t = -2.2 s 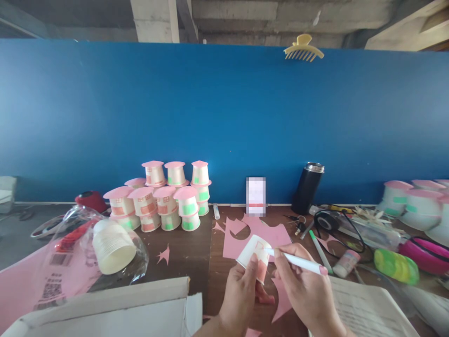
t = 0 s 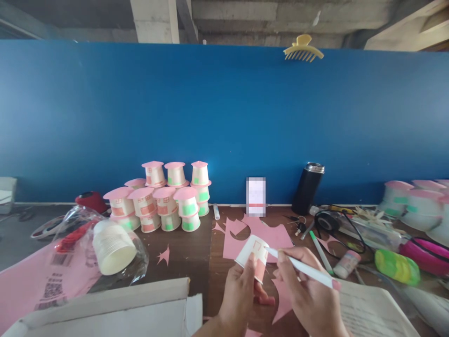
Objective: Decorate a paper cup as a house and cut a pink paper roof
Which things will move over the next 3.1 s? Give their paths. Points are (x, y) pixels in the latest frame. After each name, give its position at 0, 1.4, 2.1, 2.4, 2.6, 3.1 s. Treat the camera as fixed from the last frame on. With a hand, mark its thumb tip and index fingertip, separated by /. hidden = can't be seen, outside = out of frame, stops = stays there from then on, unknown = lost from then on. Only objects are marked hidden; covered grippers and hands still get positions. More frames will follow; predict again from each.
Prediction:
white marker with pink end: (303, 268) (295, 265) stops
left hand: (258, 253)/(262, 277) (261, 257)/(269, 274) (261, 254)/(264, 286) (261, 254)/(263, 288) (260, 253)/(265, 283) (260, 254)/(264, 279)

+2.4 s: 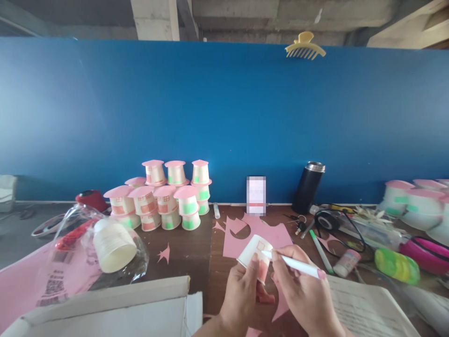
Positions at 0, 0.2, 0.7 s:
left hand: (261, 253)/(264, 287) (260, 252)/(265, 282) (260, 253)/(264, 278)

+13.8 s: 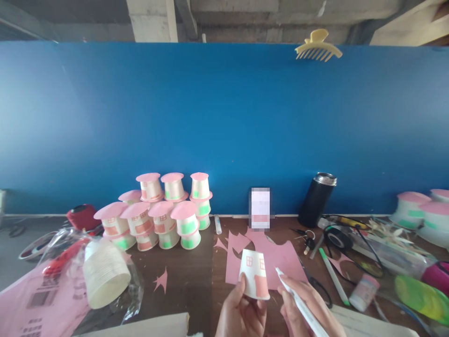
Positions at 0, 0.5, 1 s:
white paper cup with pink door and windows: (254, 274) (259, 281) (270, 297)
left hand: (246, 273)/(251, 272) (248, 273)/(257, 277) (256, 278)/(273, 288)

